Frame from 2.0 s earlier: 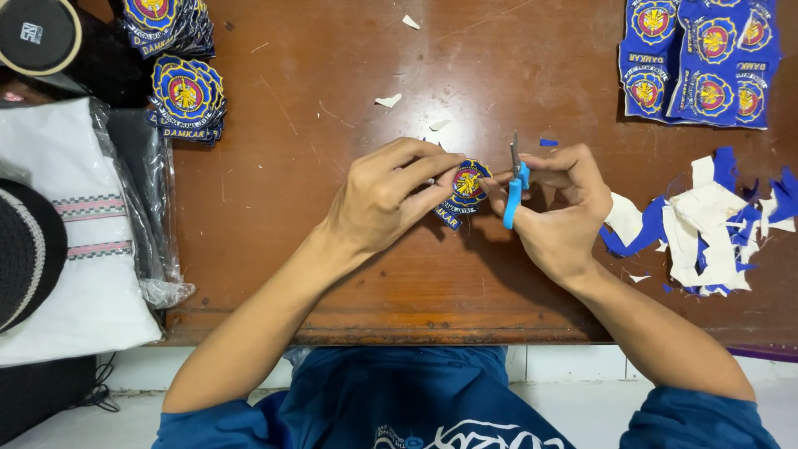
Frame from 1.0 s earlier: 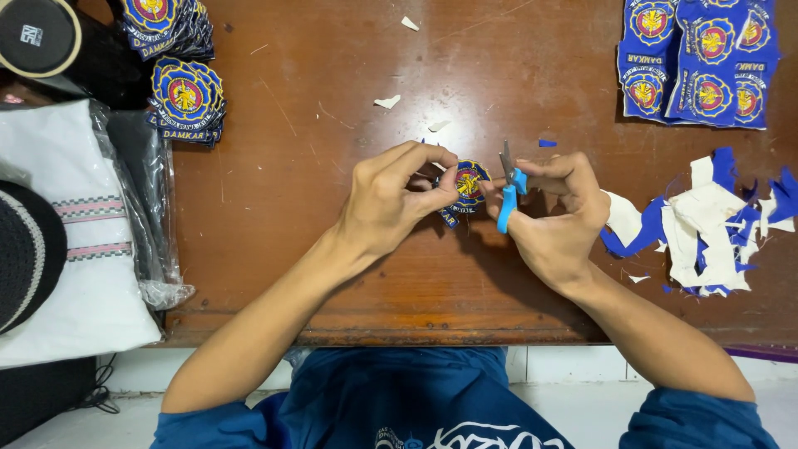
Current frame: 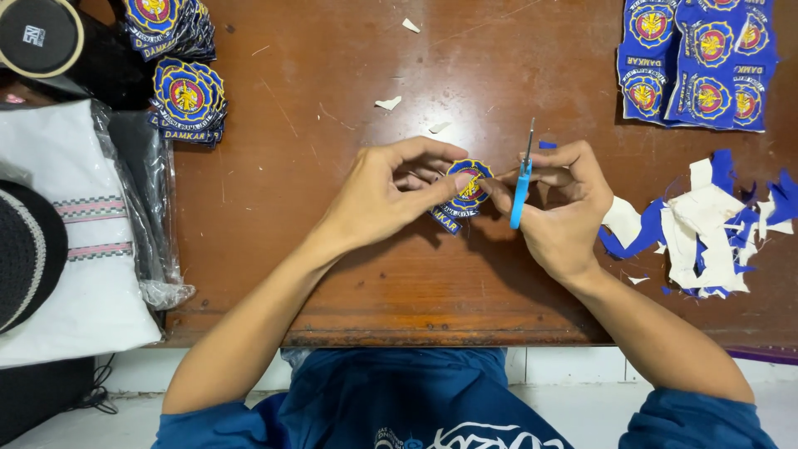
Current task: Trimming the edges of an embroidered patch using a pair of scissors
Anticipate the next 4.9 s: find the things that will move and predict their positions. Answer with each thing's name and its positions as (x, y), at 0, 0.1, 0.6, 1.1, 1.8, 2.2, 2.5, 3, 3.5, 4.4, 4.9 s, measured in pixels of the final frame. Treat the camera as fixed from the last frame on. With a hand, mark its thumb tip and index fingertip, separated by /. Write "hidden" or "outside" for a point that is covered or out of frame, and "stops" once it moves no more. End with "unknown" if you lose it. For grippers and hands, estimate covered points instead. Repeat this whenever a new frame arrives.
blue embroidered DAMKAR patch: (464, 193) (459, 196) (475, 201) (477, 203) (478, 200) (479, 200) (476, 201) (478, 204) (465, 175) (466, 164) (465, 161)
blue-handled scissors: (524, 178) (522, 178) (529, 166) (522, 173) (522, 168) (520, 170) (515, 173) (519, 165) (510, 215) (482, 204) (477, 206)
left hand: (461, 185)/(463, 161) (464, 186)/(467, 163) (460, 186)/(468, 171) (462, 187)/(465, 184) (462, 176)/(465, 170) (461, 185)/(469, 179) (459, 181)/(461, 175) (462, 188)/(458, 185) (446, 160)/(438, 158) (444, 151)/(438, 151) (441, 150)/(437, 146)
right hand: (484, 182)/(529, 159) (477, 184)/(522, 162) (489, 183)/(521, 156) (481, 190)/(516, 160) (482, 183)/(517, 159) (481, 184)/(518, 160) (478, 187)/(515, 164) (479, 185)/(515, 160) (493, 262)/(507, 239) (486, 233)/(471, 232) (471, 238)/(464, 231)

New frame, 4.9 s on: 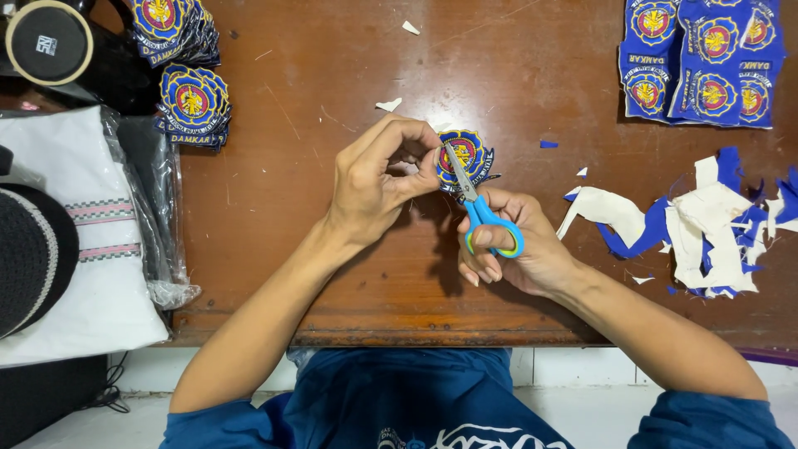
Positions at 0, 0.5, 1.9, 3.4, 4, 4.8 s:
blue embroidered DAMKAR patch: (464, 161) (471, 167) (493, 174) (496, 165) (500, 160) (463, 138)
blue-handled scissors: (476, 206) (476, 209) (554, 145) (555, 150) (560, 145) (544, 158)
left hand: (440, 150)/(436, 147) (439, 149)/(440, 142) (455, 169)/(454, 162) (454, 173)/(457, 172) (426, 149)/(405, 197) (445, 164)/(429, 133)
right hand: (470, 238)/(464, 231) (475, 240)/(459, 238) (509, 168)/(563, 147) (506, 171)/(560, 157) (511, 164)/(558, 153) (496, 191)/(552, 173)

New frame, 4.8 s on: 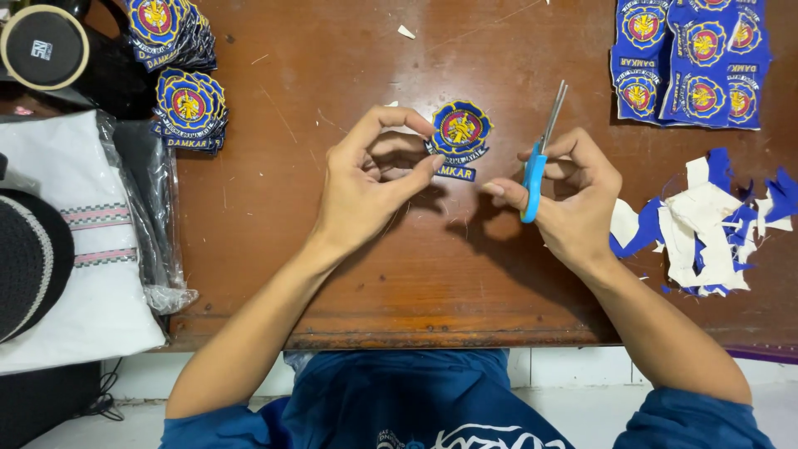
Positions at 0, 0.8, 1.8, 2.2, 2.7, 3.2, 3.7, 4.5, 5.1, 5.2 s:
blue embroidered DAMKAR patch: (459, 138) (462, 142) (465, 133) (468, 132) (470, 140) (490, 170) (483, 174) (457, 152) (463, 153) (464, 153)
blue-handled scissors: (539, 158) (483, 206) (474, 198) (471, 200) (570, 155) (538, 182) (523, 193) (502, 220) (475, 204) (475, 204)
left hand: (442, 164)/(425, 134) (442, 163)/(445, 135) (446, 156)/(440, 128) (448, 158)/(441, 132) (450, 161)/(432, 122) (468, 176)/(469, 161) (462, 173)/(464, 170) (436, 150)/(427, 135) (438, 150)/(435, 139) (438, 150)/(435, 139)
right hand: (492, 191)/(547, 173) (483, 250)/(482, 231) (483, 245)/(457, 222) (471, 244)/(455, 214) (513, 174)/(554, 144) (493, 185)/(545, 159) (486, 188)/(535, 168) (487, 268)/(485, 230) (484, 232)/(457, 234) (482, 234)/(457, 235)

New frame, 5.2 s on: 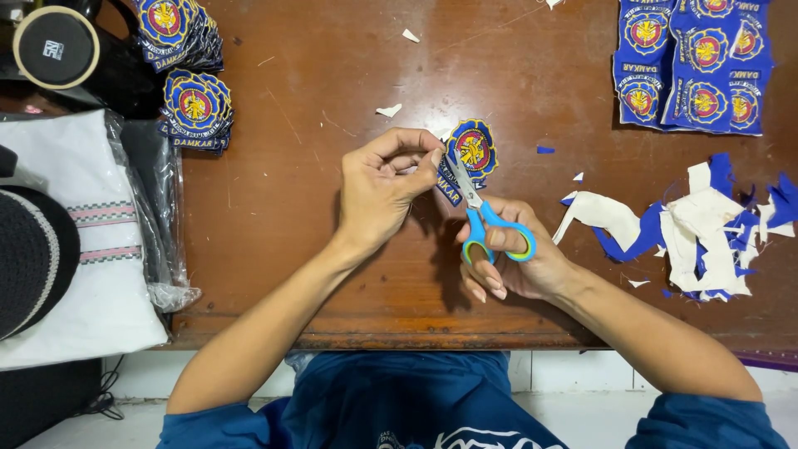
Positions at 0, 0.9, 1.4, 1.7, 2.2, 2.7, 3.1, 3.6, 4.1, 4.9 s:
blue embroidered DAMKAR patch: (468, 157) (470, 158) (475, 169) (505, 150) (494, 162) (461, 137) (467, 140) (466, 139) (465, 133) (462, 133)
blue-handled scissors: (479, 208) (475, 209) (542, 162) (563, 146) (550, 159) (508, 190) (484, 208) (487, 204) (486, 200) (485, 192)
left hand: (442, 154)/(439, 143) (443, 156)/(440, 144) (453, 162)/(449, 151) (447, 177)/(443, 166) (447, 187)/(444, 145) (447, 162)/(443, 129) (447, 163)/(445, 136) (446, 161)/(444, 133) stops
right hand: (486, 238)/(461, 238) (468, 241)/(465, 236) (493, 182)/(534, 154) (517, 153)/(568, 137) (508, 164)/(555, 142) (476, 224)/(497, 191) (481, 251)/(476, 235) (489, 244)/(477, 231) (493, 241)/(472, 229) (477, 238)/(467, 209)

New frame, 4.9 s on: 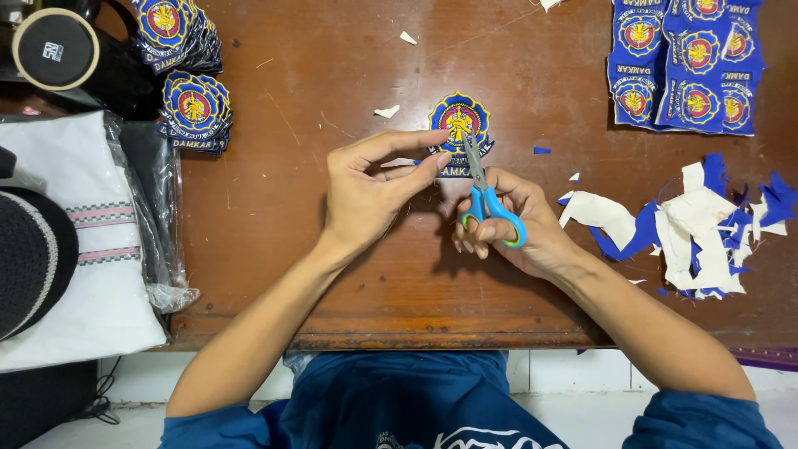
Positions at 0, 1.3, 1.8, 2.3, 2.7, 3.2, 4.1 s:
blue embroidered DAMKAR patch: (459, 132) (444, 132) (443, 132) (452, 132) (459, 142) (463, 143) (474, 159)
blue-handled scissors: (481, 191) (478, 200) (476, 200) (467, 208) (469, 205) (467, 202) (541, 160)
left hand: (449, 159)/(443, 129) (431, 139)/(430, 136) (429, 139)/(430, 135) (431, 140)/(435, 136) (436, 140)/(444, 141) (437, 140)/(448, 147) (453, 161)/(458, 156)
right hand: (474, 237)/(464, 208) (459, 241)/(476, 221) (457, 237)/(477, 223) (453, 250)/(461, 233) (467, 237)/(457, 231) (455, 238)/(455, 227) (493, 177)/(535, 153)

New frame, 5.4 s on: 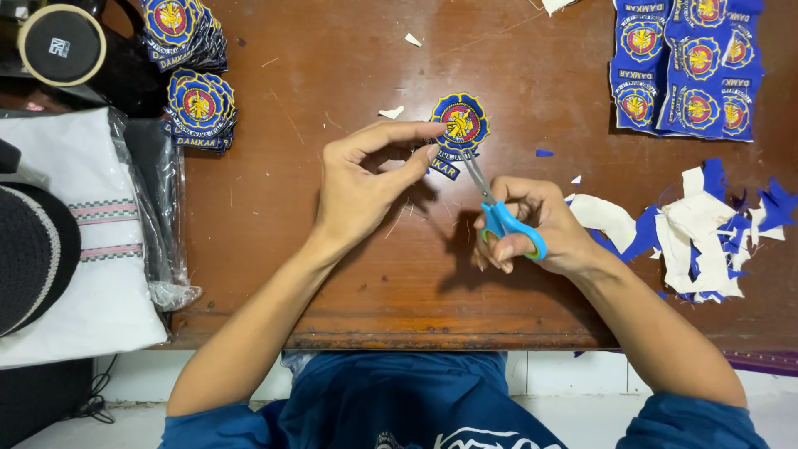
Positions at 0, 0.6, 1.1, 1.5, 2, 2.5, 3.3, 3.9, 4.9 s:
blue embroidered DAMKAR patch: (456, 132) (464, 138) (463, 139) (464, 140) (460, 135) (464, 137) (488, 167) stops
blue-handled scissors: (493, 206) (487, 202) (488, 201) (488, 200) (483, 198) (502, 192) (534, 179) (534, 176) (528, 183)
left hand: (440, 151)/(438, 128) (439, 156)/(441, 131) (437, 153)/(440, 132) (437, 156)/(444, 137) (436, 157)/(441, 134) (453, 159)/(444, 130) (478, 186)/(483, 182) (477, 181)/(477, 182) (466, 180)/(474, 179)
right hand: (485, 260)/(488, 228) (487, 244)/(485, 226) (495, 242)/(484, 226) (495, 239)/(483, 227) (493, 235)/(468, 220) (475, 227)/(490, 196) (495, 185)/(531, 167) (495, 183)/(524, 167) (491, 185)/(524, 168)

